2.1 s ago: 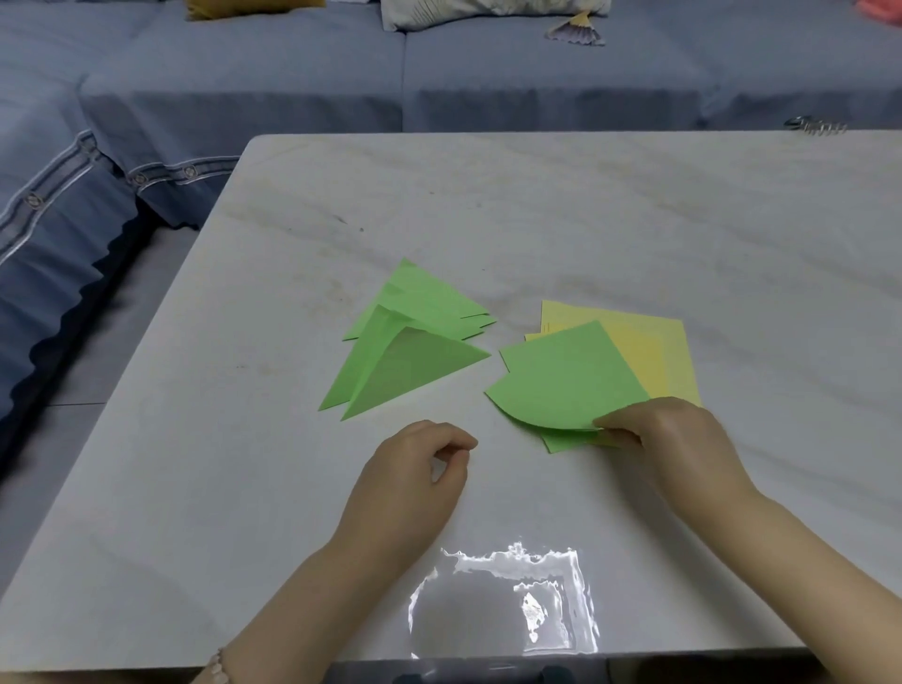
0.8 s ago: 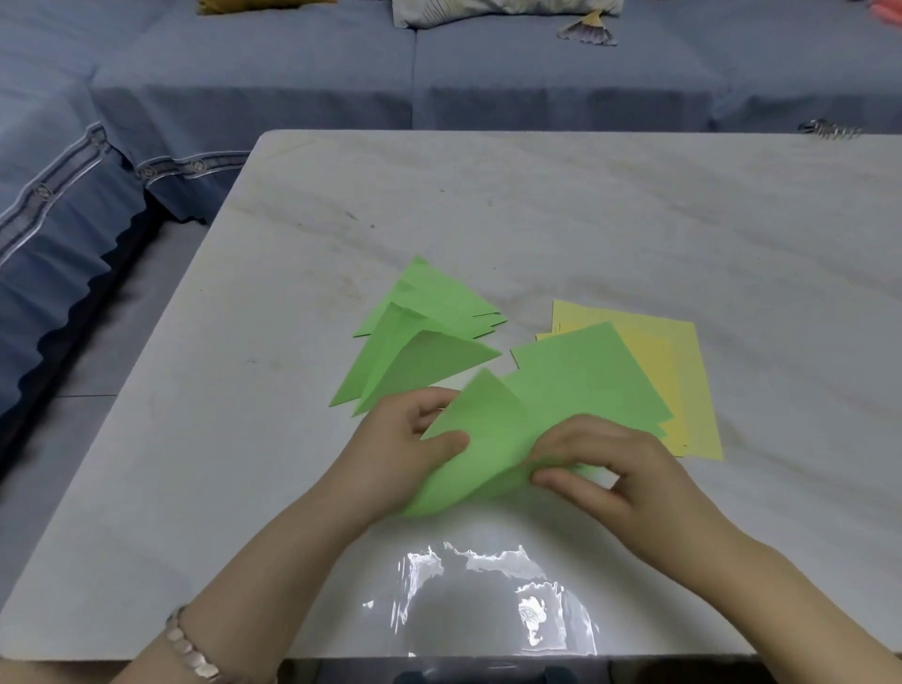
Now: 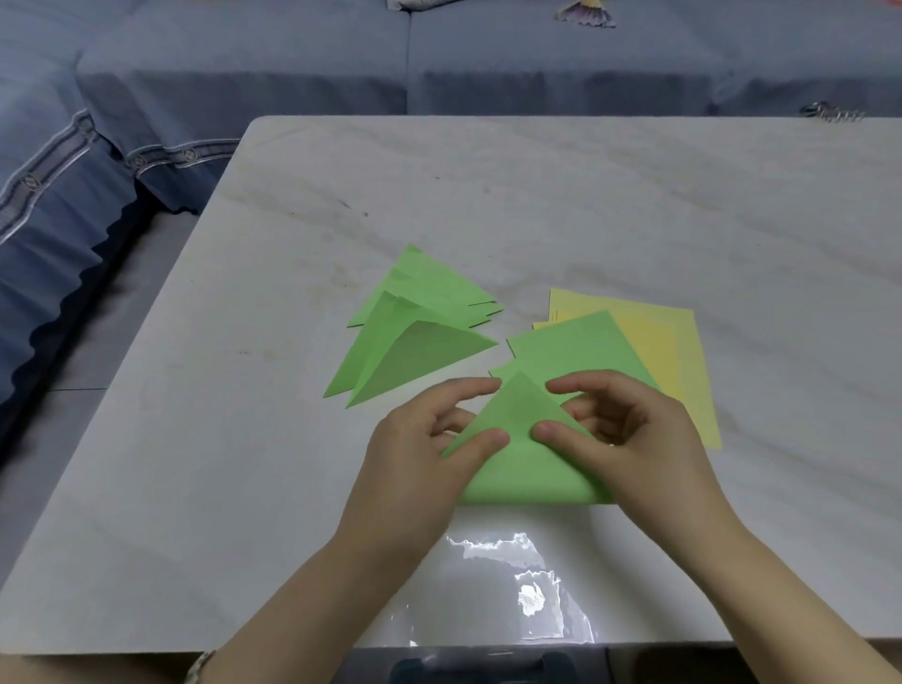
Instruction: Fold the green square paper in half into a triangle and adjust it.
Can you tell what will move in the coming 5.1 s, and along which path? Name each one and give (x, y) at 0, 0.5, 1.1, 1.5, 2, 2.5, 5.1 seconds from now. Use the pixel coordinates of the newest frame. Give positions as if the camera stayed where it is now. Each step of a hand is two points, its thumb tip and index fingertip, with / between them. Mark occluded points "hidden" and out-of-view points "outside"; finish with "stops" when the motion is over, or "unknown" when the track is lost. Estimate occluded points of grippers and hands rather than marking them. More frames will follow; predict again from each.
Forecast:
green square paper: (524, 454) (531, 461) (537, 461) (530, 457) (527, 459) (519, 465) (455, 451)
left hand: (512, 427)/(516, 383) (521, 426)/(524, 389) (524, 422)/(549, 389) (506, 418)/(522, 397) (506, 420)/(522, 397) (497, 422)/(511, 402) (417, 439)/(429, 414)
right hand: (524, 431)/(542, 394) (528, 431)/(545, 410) (548, 435)/(540, 396) (536, 443)/(542, 399) (532, 424)/(535, 402) (526, 424)/(517, 415) (457, 402)/(468, 384)

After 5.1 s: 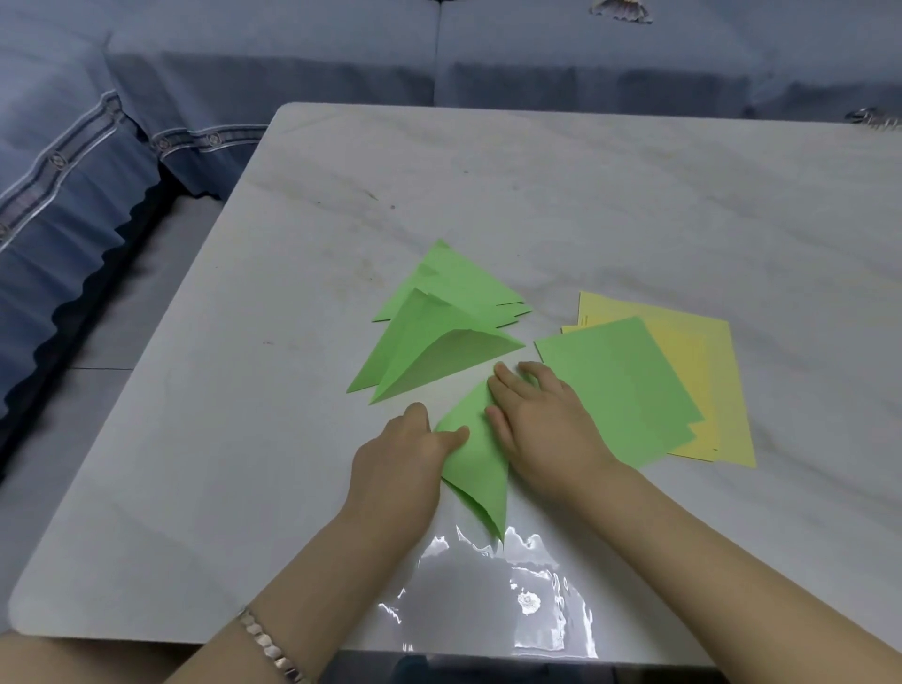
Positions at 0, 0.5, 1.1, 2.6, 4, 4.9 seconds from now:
green square paper: (479, 454) (480, 451) (490, 456) (373, 382) (358, 364) (358, 364)
green square paper: (609, 402) (609, 402) (609, 402) (612, 409) (529, 445) (596, 498)
folded green paper triangle: (441, 355) (441, 355) (441, 355) (424, 323) (418, 299) (418, 299)
left hand: (442, 441)/(453, 415) (452, 438)/(472, 405) (436, 427)/(466, 410) (395, 419)/(426, 380) (451, 429)/(467, 397) (583, 455)/(592, 447)
right hand: (484, 405)/(493, 386) (503, 489)/(506, 472) (505, 579)/(513, 574) (596, 525)/(615, 473) (538, 509)/(528, 507) (558, 450)/(572, 457)

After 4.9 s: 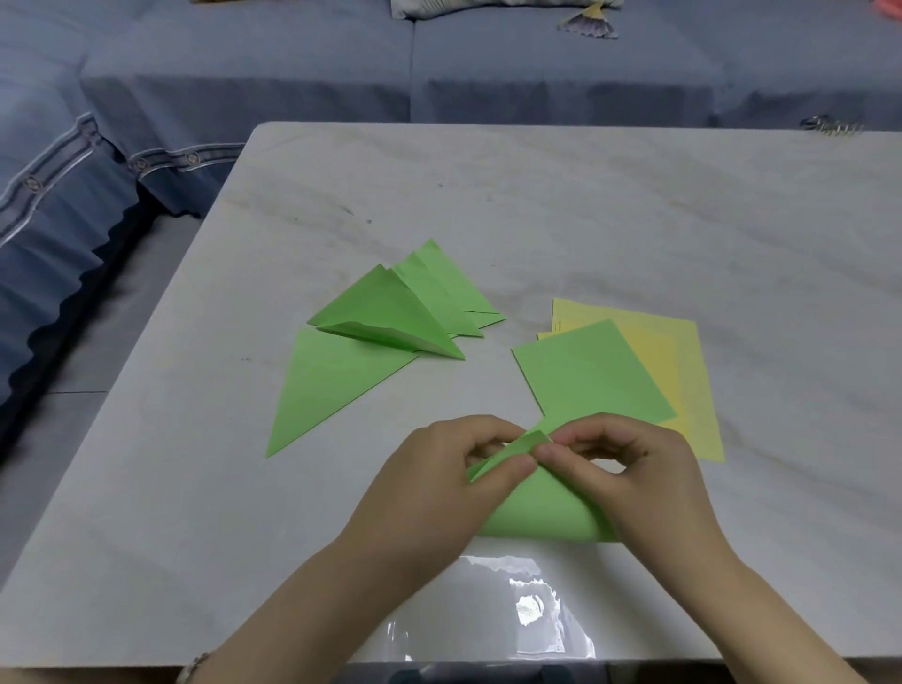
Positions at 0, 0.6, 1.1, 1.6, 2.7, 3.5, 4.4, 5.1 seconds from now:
green square paper: (540, 494) (537, 488) (540, 487) (545, 485) (533, 491) (509, 441) (468, 450) (469, 452)
left hand: (547, 456)/(557, 448) (523, 449)/(541, 420) (529, 450)/(544, 415) (537, 441)/(548, 405) (531, 439)/(535, 444) (461, 421)/(463, 428) (415, 438)/(423, 446) (417, 435)/(421, 442)
right hand: (527, 453)/(538, 458) (531, 447)/(544, 421) (538, 439)/(541, 425) (543, 441)/(544, 424) (533, 443)/(508, 407) (508, 422)/(531, 388) (510, 492)/(494, 462) (513, 428)/(500, 413)

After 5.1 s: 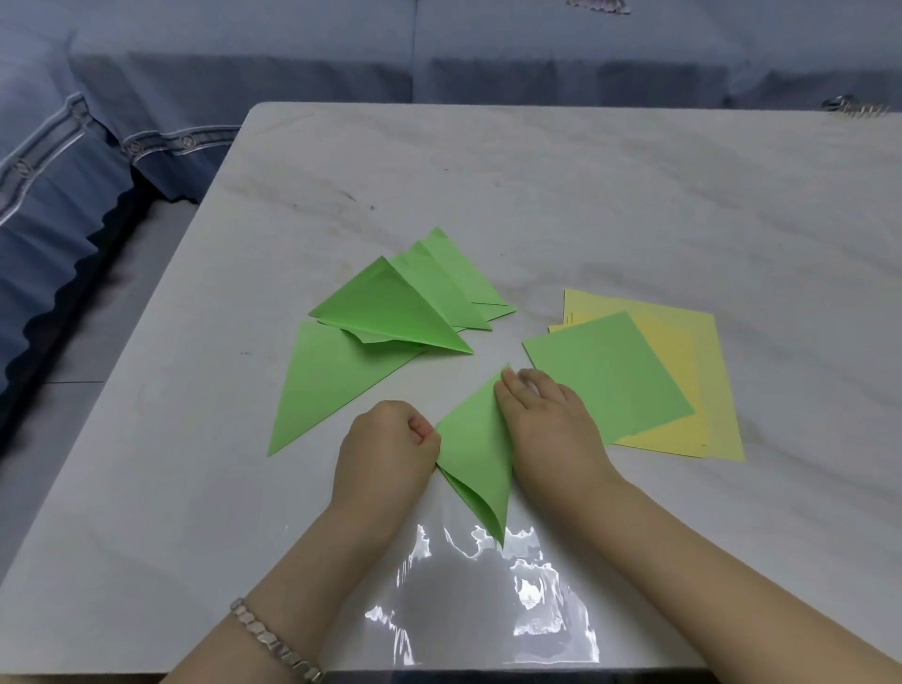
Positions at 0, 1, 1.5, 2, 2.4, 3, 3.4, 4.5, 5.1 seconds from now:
green square paper: (479, 451) (486, 458) (466, 464) (421, 427) (388, 425) stops
green square paper: (610, 377) (610, 377) (610, 377) (614, 382) (612, 380) (519, 470) (550, 499) (575, 505) (560, 481)
left hand: (424, 433)/(429, 440) (419, 437)/(428, 442) (415, 404)/(415, 411) (405, 404)/(412, 398) (500, 439)/(509, 444) (477, 446)/(494, 428) (518, 442)/(515, 485) (548, 455)/(575, 416) (528, 436)/(547, 396)
right hand: (524, 426)/(509, 409) (517, 512)/(508, 502) (533, 564)/(527, 570) (553, 449)/(591, 382) (616, 443)/(636, 461) (542, 541)/(529, 512) (554, 476)/(547, 473) (556, 462)/(580, 435) (548, 518)/(531, 433)

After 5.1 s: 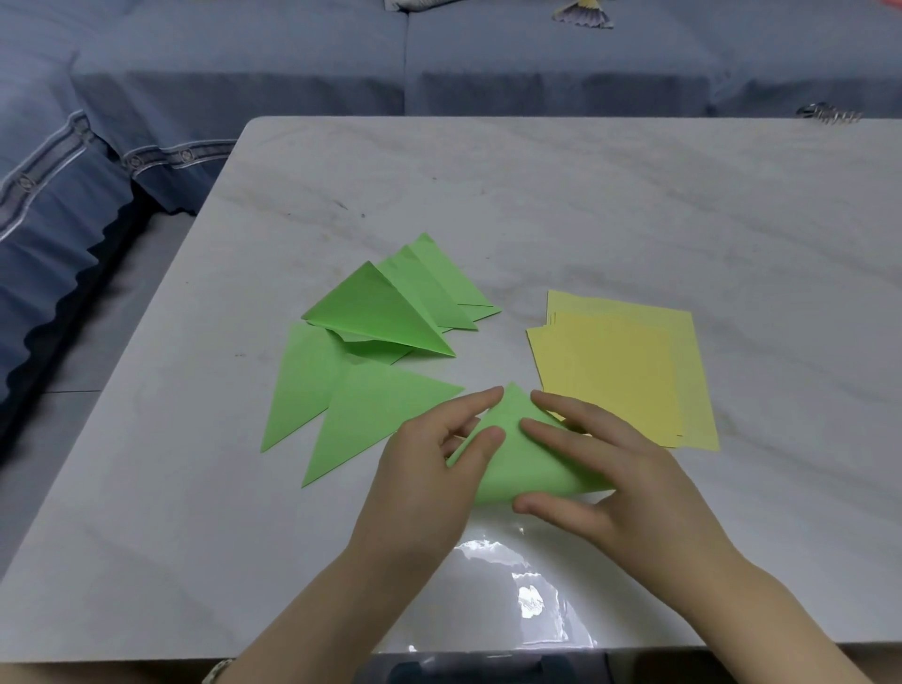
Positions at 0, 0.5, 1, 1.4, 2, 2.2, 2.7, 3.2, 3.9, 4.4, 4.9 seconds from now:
green square paper: (523, 456) (529, 456) (534, 463) (534, 464) (528, 472) (506, 497) (484, 430) (472, 443) (476, 442) stops
left hand: (505, 425)/(520, 384) (508, 422)/(532, 389) (509, 432)/(531, 395) (515, 434)/(543, 396) (508, 427)/(532, 417) (504, 430)/(511, 413) (442, 427)/(441, 425) (428, 440)/(434, 438) (423, 480)/(434, 438) (454, 470)/(475, 459) (455, 464)/(476, 449)
right hand: (518, 496)/(508, 421) (545, 427)/(554, 428) (537, 445)/(553, 413) (540, 443)/(551, 422) (546, 441)/(529, 416) (518, 446)/(507, 433) (508, 414)/(515, 373) (485, 470)/(478, 457) (507, 442)/(496, 441) (500, 411)/(499, 427) (484, 418)/(489, 388)

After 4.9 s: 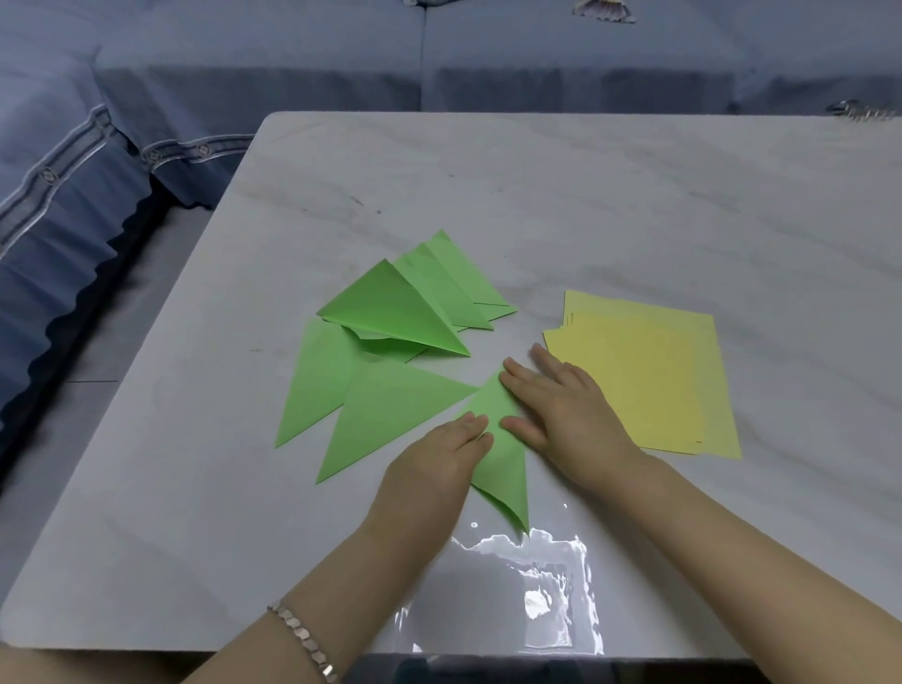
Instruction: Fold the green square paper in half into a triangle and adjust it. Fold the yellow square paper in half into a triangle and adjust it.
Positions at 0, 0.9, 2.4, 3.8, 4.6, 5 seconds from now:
green square paper: (498, 446) (503, 442) (380, 393) stops
yellow square paper: (629, 385) (629, 385) (611, 407) (532, 471) (562, 487) (566, 496)
left hand: (469, 465)/(490, 450) (545, 491)/(503, 437) (502, 462)/(520, 428) (491, 474)/(511, 433) (537, 437)/(544, 398) (538, 441)/(559, 404)
right hand: (498, 419)/(503, 389) (576, 460)/(583, 406) (585, 486)/(602, 450) (531, 477)/(535, 473) (555, 443)/(569, 430) (557, 448)/(564, 438)

